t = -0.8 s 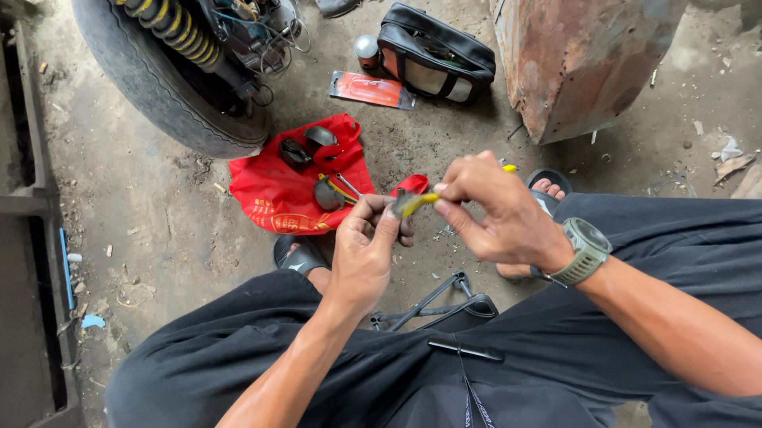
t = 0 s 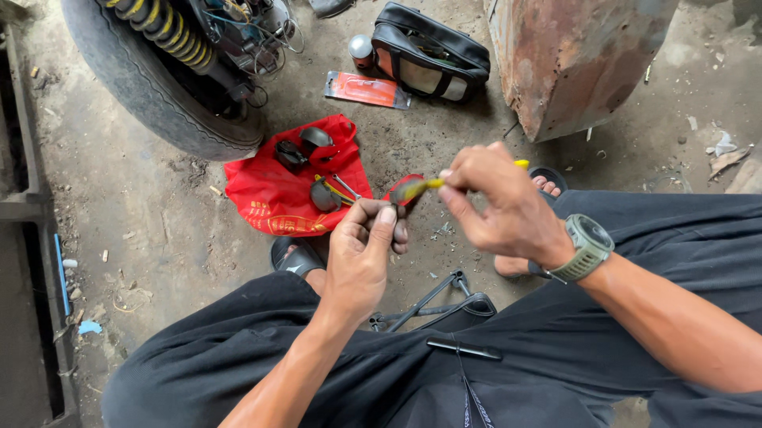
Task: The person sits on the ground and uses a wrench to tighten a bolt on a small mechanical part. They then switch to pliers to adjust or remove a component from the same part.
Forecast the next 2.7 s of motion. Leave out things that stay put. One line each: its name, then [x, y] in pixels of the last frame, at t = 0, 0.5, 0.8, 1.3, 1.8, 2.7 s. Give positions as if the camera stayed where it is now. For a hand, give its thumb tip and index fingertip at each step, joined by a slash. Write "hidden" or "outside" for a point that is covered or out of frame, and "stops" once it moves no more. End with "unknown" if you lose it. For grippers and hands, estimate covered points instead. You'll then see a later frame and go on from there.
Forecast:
right hand: [438, 189]/[451, 195] [437, 202]/[448, 212] [441, 200]/[451, 205] [442, 186]/[453, 192] [438, 202]/[447, 210] [453, 176]/[461, 186]

